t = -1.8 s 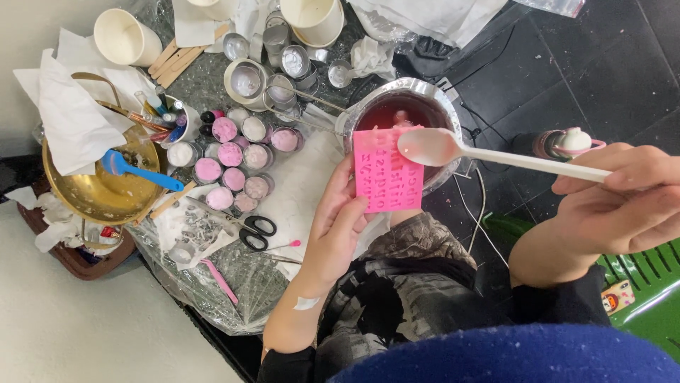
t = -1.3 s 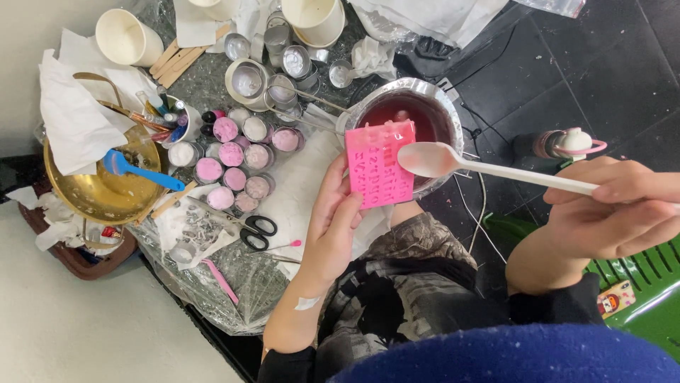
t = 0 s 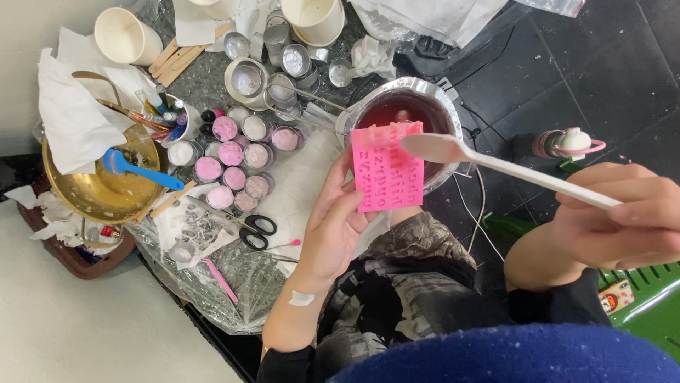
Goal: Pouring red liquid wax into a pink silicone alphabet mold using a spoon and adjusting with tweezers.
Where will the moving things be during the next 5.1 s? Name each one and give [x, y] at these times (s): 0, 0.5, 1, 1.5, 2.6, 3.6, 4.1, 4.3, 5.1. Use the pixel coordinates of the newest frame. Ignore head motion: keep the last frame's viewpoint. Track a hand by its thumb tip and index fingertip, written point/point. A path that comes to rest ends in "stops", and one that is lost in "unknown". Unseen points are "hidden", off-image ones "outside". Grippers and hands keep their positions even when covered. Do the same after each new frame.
pink silicone alphabet mold: [388, 167] [386, 164] [376, 163] [376, 158] [385, 165] [396, 179] stops
long white plastic spoon: [531, 176] [556, 158] [497, 159] [480, 164] stops
thin metal tool with pink handle: [280, 246] [280, 246] [280, 246] [280, 246] [496, 236] [498, 177] [491, 182] [489, 182] [500, 175]
left hand: [358, 191]/[358, 143] [355, 189]/[360, 145] [347, 189]/[349, 145] [356, 195]/[349, 143] [359, 191]/[358, 145] [370, 200]/[370, 159] stops
right hand: [674, 252]/[610, 212] outside/[641, 173] [561, 158]/[536, 157] [404, 251]/[416, 246] [542, 244]/[522, 229] [546, 204]/[542, 178] [535, 206]/[533, 180] [532, 201]/[527, 179] [554, 191]/[538, 178]

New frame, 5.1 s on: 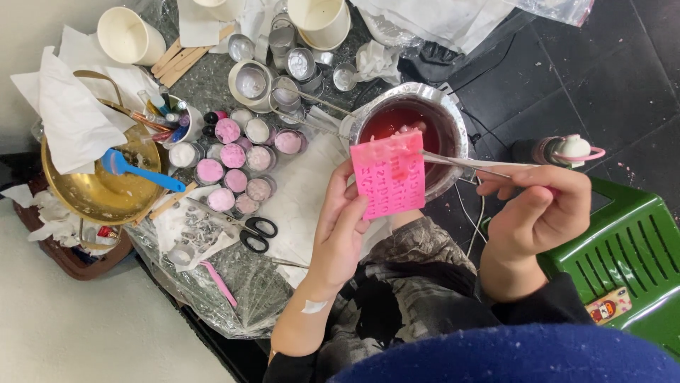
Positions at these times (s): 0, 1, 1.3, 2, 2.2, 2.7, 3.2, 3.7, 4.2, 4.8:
thin metal tool with pink handle: [487, 172] [475, 177] [482, 174] [466, 185] [458, 189] [479, 175] [458, 185] [468, 175] [475, 177] [459, 187]
right hand: [539, 189]/[524, 177] [524, 190]/[511, 181] [537, 194]/[526, 178] [497, 205]/[497, 187] [491, 214]/[492, 195] [525, 214]/[530, 189] [500, 212]/[499, 186] [516, 202]/[514, 180] [516, 210]/[516, 184] [498, 208]/[502, 186]

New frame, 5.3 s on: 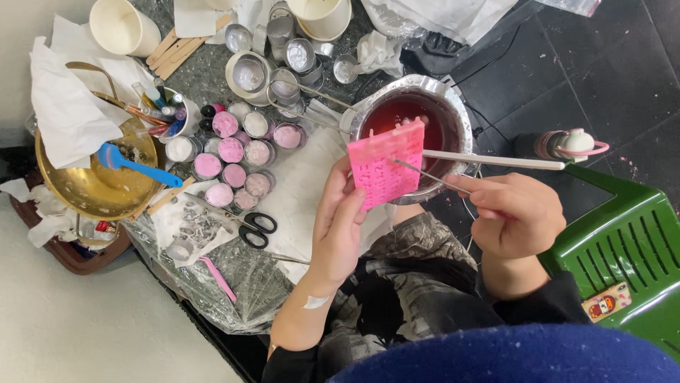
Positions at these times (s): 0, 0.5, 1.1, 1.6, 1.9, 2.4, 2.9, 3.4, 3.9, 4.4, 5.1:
thin metal tool with pink handle: [452, 186] [484, 176] [466, 184] [455, 186] [474, 181] [466, 182] [471, 178] [461, 183] [475, 181] [455, 188] [482, 180]
right hand: [477, 188]/[481, 191] [531, 201]/[535, 182] [502, 201]/[503, 181] [483, 185]/[486, 187] [518, 202]/[519, 187] [501, 194]/[499, 180] [508, 194]/[512, 175] [492, 193]/[492, 181] [515, 195]/[514, 184] [488, 198]/[485, 188] [526, 197]/[529, 183]

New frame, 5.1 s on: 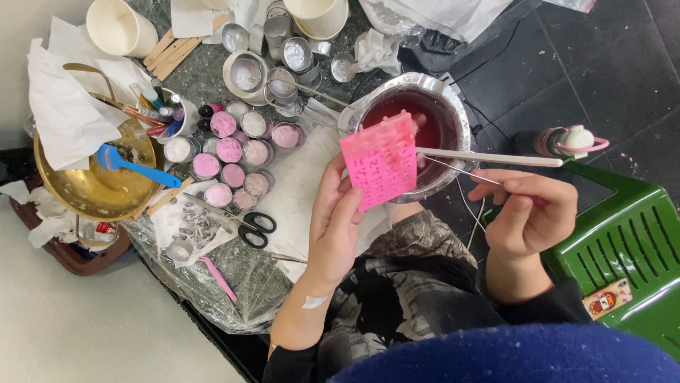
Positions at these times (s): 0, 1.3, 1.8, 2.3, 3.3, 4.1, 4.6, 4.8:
pink silicone alphabet mold: [380, 161] [318, 139] [313, 191] [308, 191] [308, 191] [308, 191] [311, 183] [314, 181]
thin metal tool with pink handle: [480, 179] [483, 197] [470, 188] [470, 182] [482, 193] [495, 187] [321, 217] [322, 195]
left hand: [356, 189]/[357, 146] [290, 155]/[294, 115] [298, 195]/[301, 173] [301, 191]/[276, 167] [316, 132]/[323, 95] [314, 136]/[306, 87] [312, 191]/[285, 177] [312, 185]/[288, 173]
right hand: [524, 195]/[527, 182] [503, 195]/[503, 199] [504, 187]/[503, 179] [506, 176]/[502, 171] [507, 206]/[512, 192] [529, 200]/[513, 187] [355, 235]/[342, 218] [353, 220]/[345, 194]

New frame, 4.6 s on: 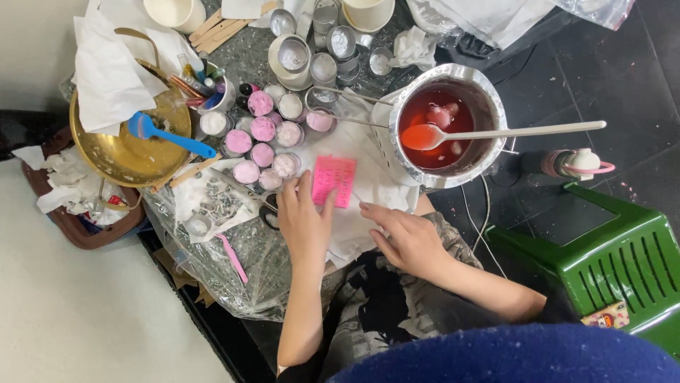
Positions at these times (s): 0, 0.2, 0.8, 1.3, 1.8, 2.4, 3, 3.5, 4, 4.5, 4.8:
pink silicone alphabet mold: [334, 182] [336, 181] [328, 184] [363, 177] [381, 172] [415, 171] [420, 173] [421, 174] [424, 176] stops
long white plastic spoon: [503, 133] [503, 133] [503, 133] [503, 133] [551, 159] [608, 176] [620, 179] [618, 180] stops
thin metal tool with pink handle: [363, 202] [363, 183] stops
left hand: [334, 190]/[310, 173] [334, 185]/[312, 169] [308, 187]/[307, 182] [331, 189]/[335, 161] [361, 197]/[362, 169] [394, 196]/[388, 156] [400, 196]/[395, 154] [401, 197]/[397, 156] [403, 198]/[401, 161] stops
right hand: [373, 236]/[364, 217] [371, 222]/[368, 195] [368, 219]/[364, 187] [561, 212]/[556, 182] [591, 161]/[562, 164] [679, 187]/[631, 186] outside/[639, 188] outside/[653, 187] outside/[663, 192] outside/[657, 189] outside/[661, 200]

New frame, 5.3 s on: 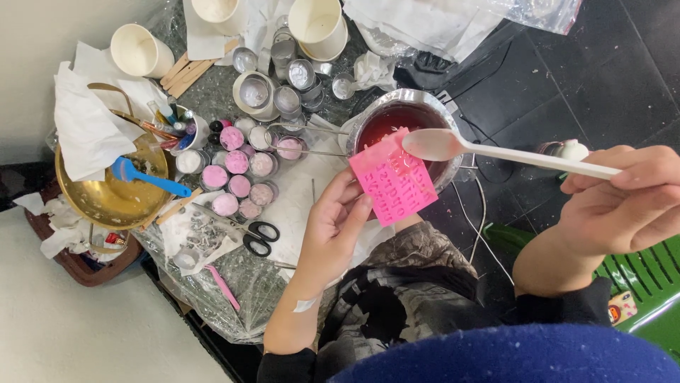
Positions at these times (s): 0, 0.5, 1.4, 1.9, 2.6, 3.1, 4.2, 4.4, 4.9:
pink silicone alphabet mold: [393, 177] [389, 175] [380, 173] [375, 170] [375, 172] [383, 173] [382, 174] [382, 174] [377, 171]
long white plastic spoon: [540, 160] [543, 163] [521, 176] [480, 179] [545, 164] [541, 164] [542, 161] [545, 161] [526, 169]
left hand: [369, 200]/[368, 165] [367, 199]/[367, 164] [354, 194]/[360, 166] [354, 194]/[354, 164] [351, 190]/[352, 157] stops
right hand: [678, 196]/[629, 168] [679, 210]/[629, 177] [598, 201]/[572, 182] [531, 179]/[512, 178] [635, 166]/[592, 173] [672, 178]/[620, 170] outside/[629, 173] outside/[636, 171] [605, 165]/[573, 164]

